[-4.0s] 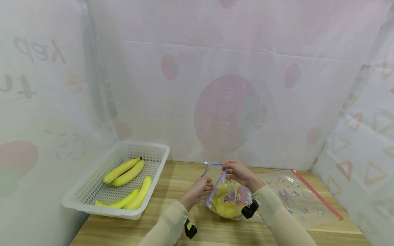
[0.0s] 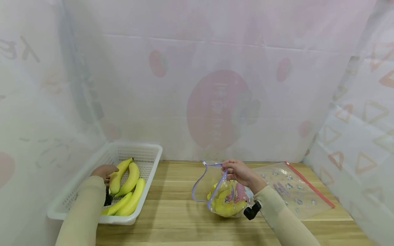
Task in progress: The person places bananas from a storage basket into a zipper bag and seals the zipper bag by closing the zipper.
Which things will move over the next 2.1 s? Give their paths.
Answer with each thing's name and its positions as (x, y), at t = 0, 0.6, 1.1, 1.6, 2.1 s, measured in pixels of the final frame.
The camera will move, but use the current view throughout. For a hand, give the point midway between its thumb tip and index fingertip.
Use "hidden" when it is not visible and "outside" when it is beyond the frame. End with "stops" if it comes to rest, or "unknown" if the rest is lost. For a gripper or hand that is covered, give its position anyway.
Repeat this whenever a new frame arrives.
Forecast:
left hand: (111, 170) (112, 177) (113, 175) (118, 172) unknown

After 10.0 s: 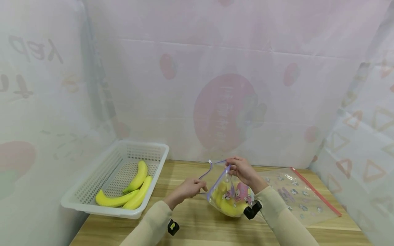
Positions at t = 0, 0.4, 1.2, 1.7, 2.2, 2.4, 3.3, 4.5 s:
clear printed bag with purple zipper: (228, 191) (226, 191) (222, 190) (220, 189) (219, 189) (216, 189) (210, 188) hidden
left hand: (201, 186) (203, 192) (196, 179) (192, 172) (192, 171) (189, 168) (180, 157) unknown

